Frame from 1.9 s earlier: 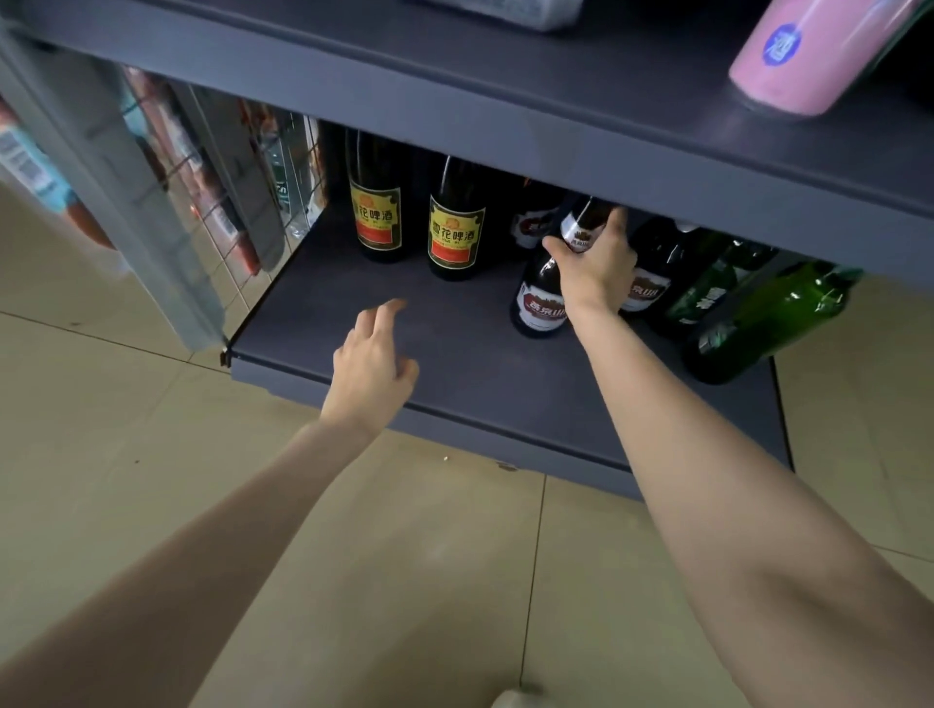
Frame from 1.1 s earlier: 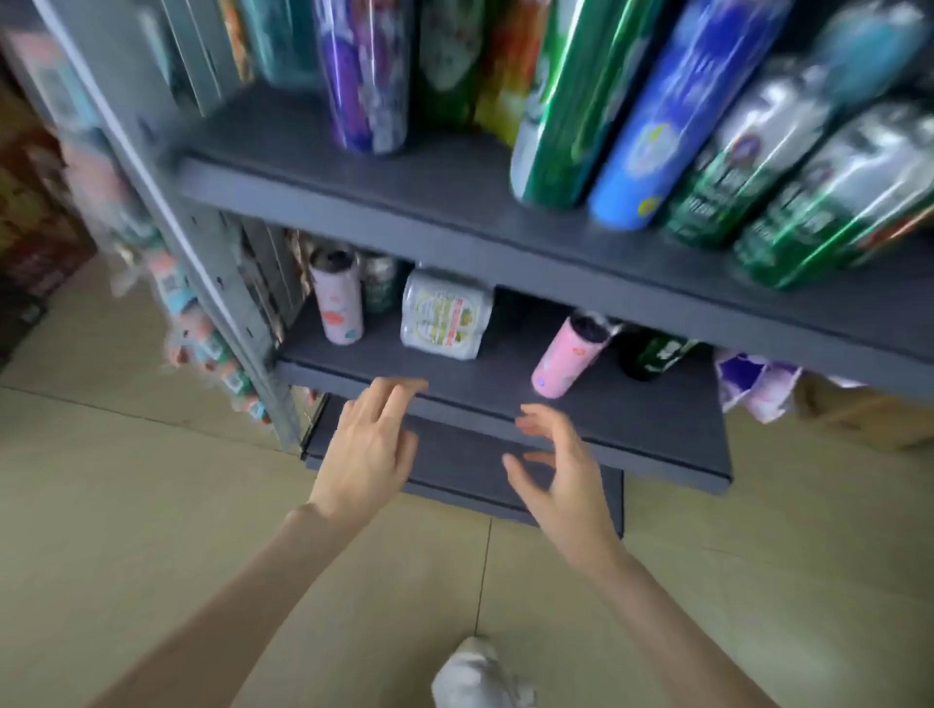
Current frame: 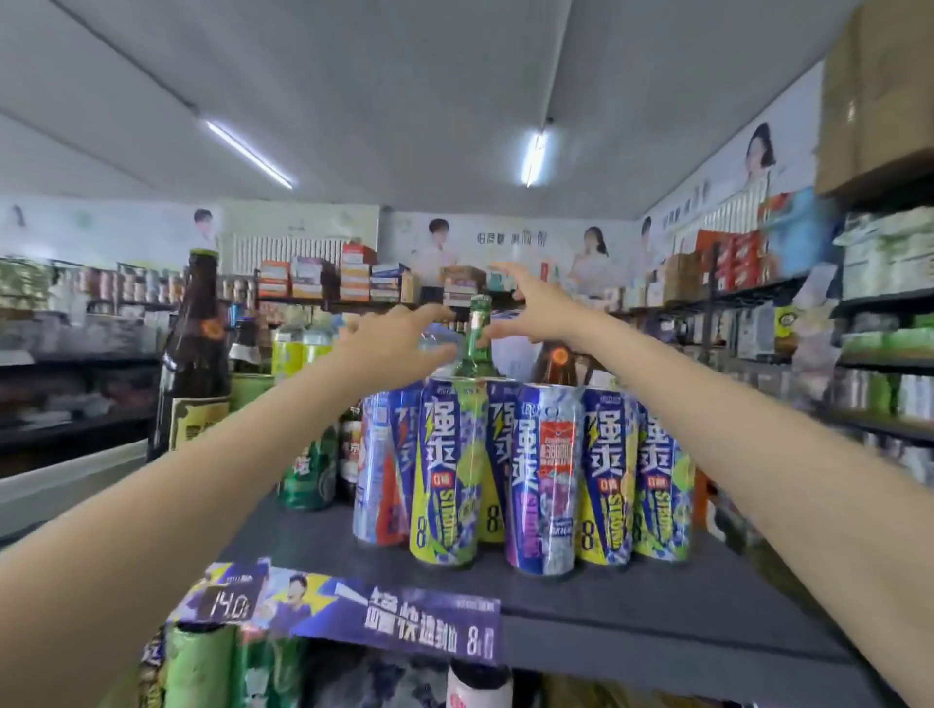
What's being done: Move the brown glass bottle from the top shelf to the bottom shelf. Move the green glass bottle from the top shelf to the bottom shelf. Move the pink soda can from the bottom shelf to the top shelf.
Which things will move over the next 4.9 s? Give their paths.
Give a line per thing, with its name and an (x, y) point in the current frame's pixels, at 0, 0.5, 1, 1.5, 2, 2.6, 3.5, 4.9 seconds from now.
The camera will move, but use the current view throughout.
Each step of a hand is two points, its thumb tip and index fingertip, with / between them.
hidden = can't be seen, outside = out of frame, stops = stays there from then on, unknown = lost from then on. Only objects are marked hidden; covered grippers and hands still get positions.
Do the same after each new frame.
green glass bottle: (476, 358) (478, 356) (474, 215) (253, 483) outside outside outside outside
left hand: (457, 340)/(450, 307) (437, 361)/(445, 369) (450, 308)/(402, 237) outside/(149, 505) outside outside outside outside
right hand: (480, 327)/(494, 263) (465, 357)/(475, 293) (481, 157)/(516, 70) (281, 354)/(342, 338) outside outside outside outside

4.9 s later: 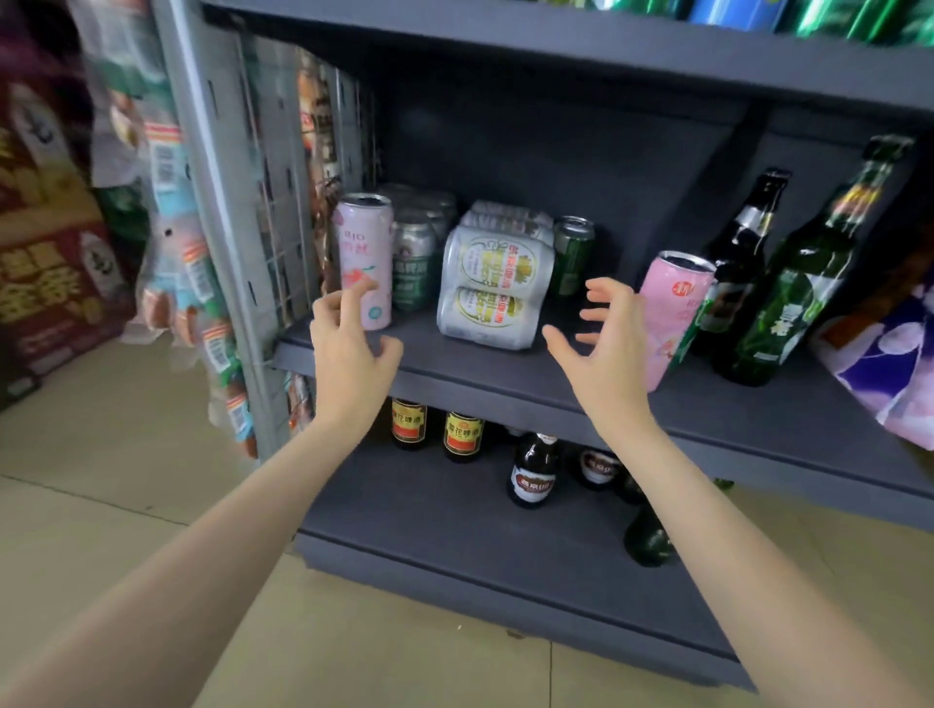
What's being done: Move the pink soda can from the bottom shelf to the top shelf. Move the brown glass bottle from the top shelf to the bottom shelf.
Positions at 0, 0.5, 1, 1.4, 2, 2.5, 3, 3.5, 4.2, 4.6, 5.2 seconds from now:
pale pink can with peach picture: (365, 263) (369, 259) (518, 292) (561, 142) hidden hidden hidden hidden hidden hidden hidden
bright pink soda can: (670, 314) (670, 314) (661, 326) (703, 305) hidden hidden hidden hidden hidden hidden hidden
left hand: (385, 339)/(373, 284) (398, 305)/(343, 262) (550, 353)/(502, 290) (596, 221)/(568, 111) unknown
right hand: (546, 326)/(586, 282) (556, 352)/(586, 301) (644, 313)/(697, 275) (706, 225)/(764, 115) unknown

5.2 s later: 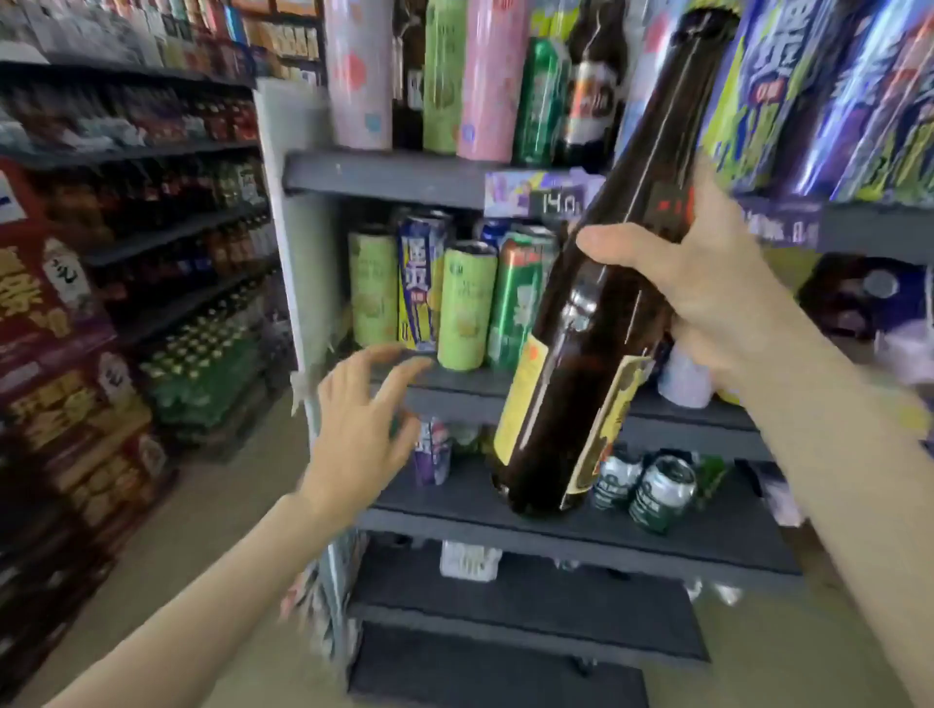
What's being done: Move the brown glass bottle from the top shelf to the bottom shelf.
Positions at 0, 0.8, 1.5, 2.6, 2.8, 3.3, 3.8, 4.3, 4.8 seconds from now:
tall brown glass bottle with yellow label: (598, 314) (476, 689) (459, 644) (415, 576) (409, 573) (413, 619) stops
left hand: (403, 402)/(419, 354) (395, 689)/(393, 648) (418, 678)/(411, 639) (418, 625)/(402, 593) (413, 621)/(396, 590) (386, 685)/(385, 657) (450, 496)/(433, 461) (557, 248)/(559, 187) (676, 26)/outside
right hand: (577, 246)/(621, 156) (455, 687)/(475, 676) (438, 645)/(460, 620) (418, 620)/(430, 590) (414, 615)/(425, 586) (432, 696)/(439, 670) (660, 497)/(676, 449) (856, 282)/(903, 202) outside

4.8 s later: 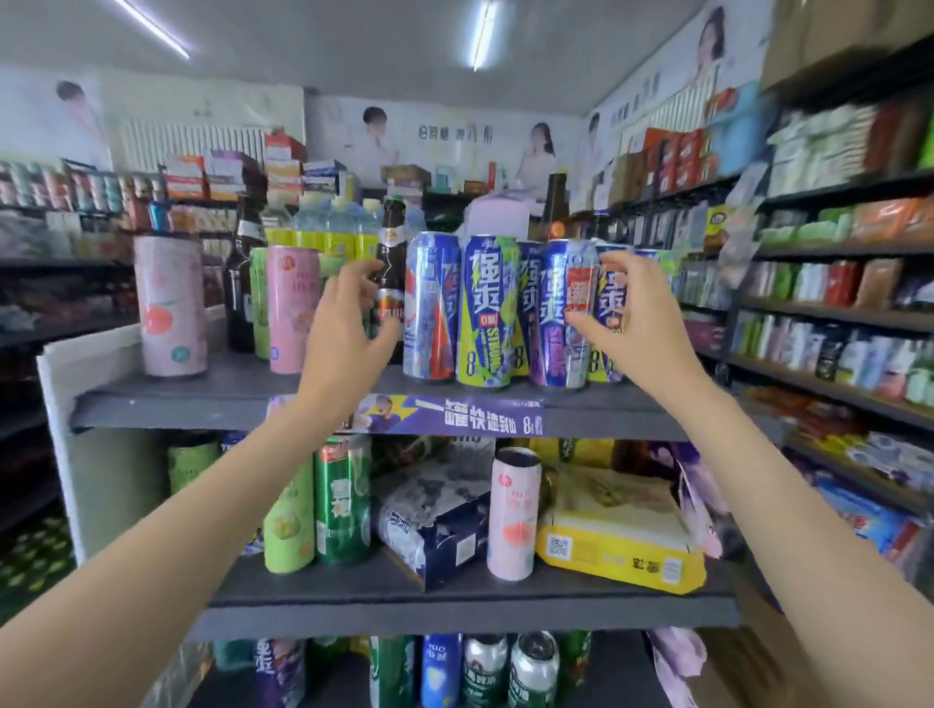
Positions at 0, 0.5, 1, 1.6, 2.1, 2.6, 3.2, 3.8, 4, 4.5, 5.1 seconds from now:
brown glass bottle with white and red label: hidden (613, 222) (597, 238) (634, 159) (595, 164) outside outside outside outside outside outside
left hand: (388, 313)/(378, 263) (535, 214)/(526, 213) (583, 243)/(582, 220) (624, 199)/(605, 146) (558, 277)/(563, 158) outside outside outside outside outside outside
right hand: (566, 311)/(595, 256) (599, 219)/(599, 184) (586, 246)/(583, 222) (640, 65)/(655, 23) (618, 85)/(634, 83) outside outside outside outside outside outside

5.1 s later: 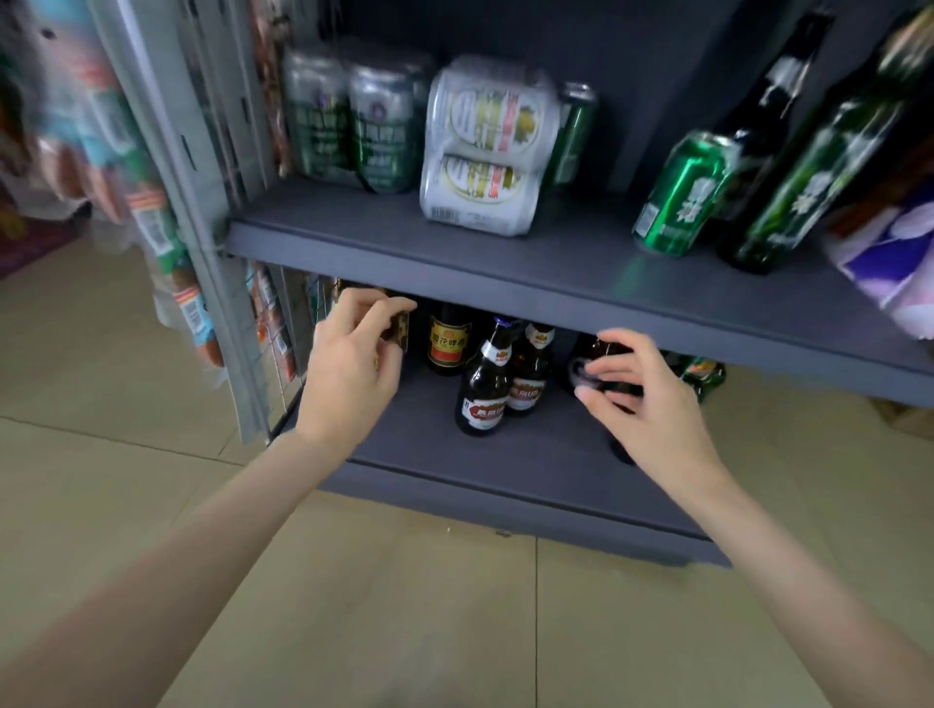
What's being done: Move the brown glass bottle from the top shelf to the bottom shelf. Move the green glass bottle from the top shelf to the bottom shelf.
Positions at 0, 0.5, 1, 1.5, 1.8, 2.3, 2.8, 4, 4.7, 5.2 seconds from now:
green glass bottle: (817, 172) (817, 172) (817, 172) (846, 158) outside (667, 449) (706, 446) stops
short green can with white lettering: (686, 193) (686, 193) (686, 193) (686, 193) (686, 193) (686, 193) (686, 193) (686, 193) (705, 217) (669, 213)
left hand: (384, 341)/(408, 304) (478, 256)/(506, 195) (602, 257)/(617, 191) (616, 266)/(611, 244) (621, 303)/(598, 288) (583, 371)/(602, 294) (601, 352)/(604, 292) (605, 274)/(589, 250) (581, 261)/(559, 248) (548, 232)/(532, 184)
right hand: (576, 388)/(592, 333) (681, 243)/(748, 182) (757, 198)/(860, 175) (784, 176)/(887, 126) (859, 347)/outside (624, 465)/(683, 431) (672, 444)/(727, 440) (721, 285)/(779, 237) (677, 224)/(750, 165) (644, 212)/(710, 160)

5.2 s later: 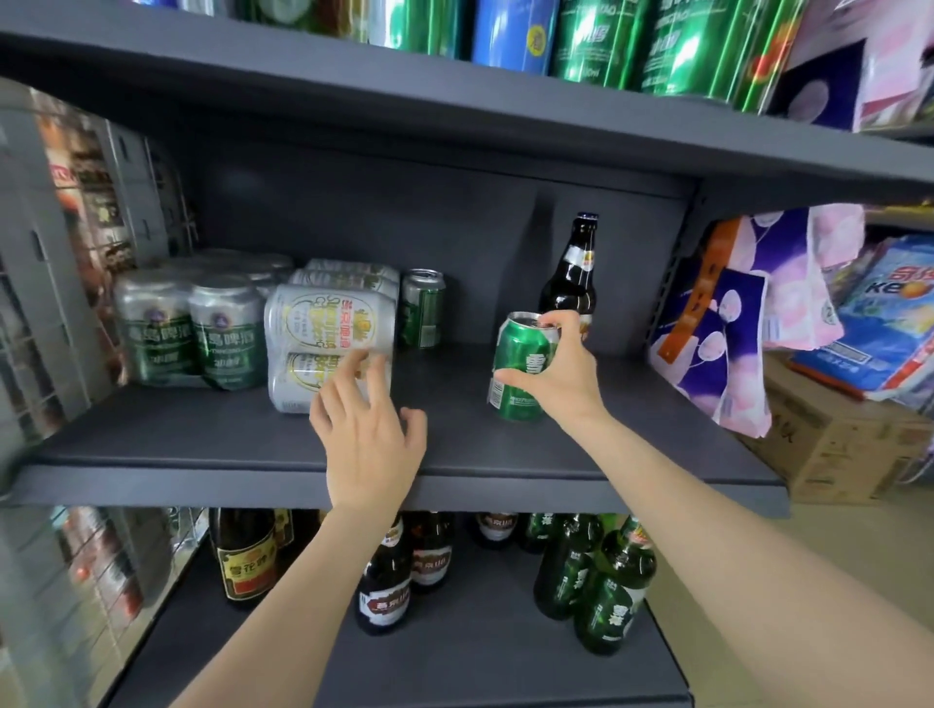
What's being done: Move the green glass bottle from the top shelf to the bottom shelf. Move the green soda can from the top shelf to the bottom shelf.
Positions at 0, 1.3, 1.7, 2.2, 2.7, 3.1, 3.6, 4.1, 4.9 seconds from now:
short green can with white lettering: (521, 366) (462, 347) stops
brown glass bottle with white and red label: (569, 285) (651, 433) (480, 621) (460, 572) (486, 546) stops
short silver and green can: (698, 44) (698, 44) (698, 44) (698, 44) (698, 44) (698, 44) (698, 44) outside (657, 333)
short silver and green can: (598, 38) (598, 38) (598, 38) (598, 38) (598, 38) (598, 38) (598, 38) (598, 38) (552, 70)
left hand: (403, 411)/(382, 366) (361, 464)/(354, 428) (347, 489)/(335, 449) (352, 489)/(342, 445) (370, 448)/(361, 395) (523, 49)/outside (589, 27)/outside outside outside
right hand: (495, 374)/(537, 325) (594, 555)/(634, 418) (446, 673)/(479, 590) (429, 598)/(479, 544) (576, 451)/(613, 385) (796, 11)/outside outside outside (647, 333)/(695, 247)

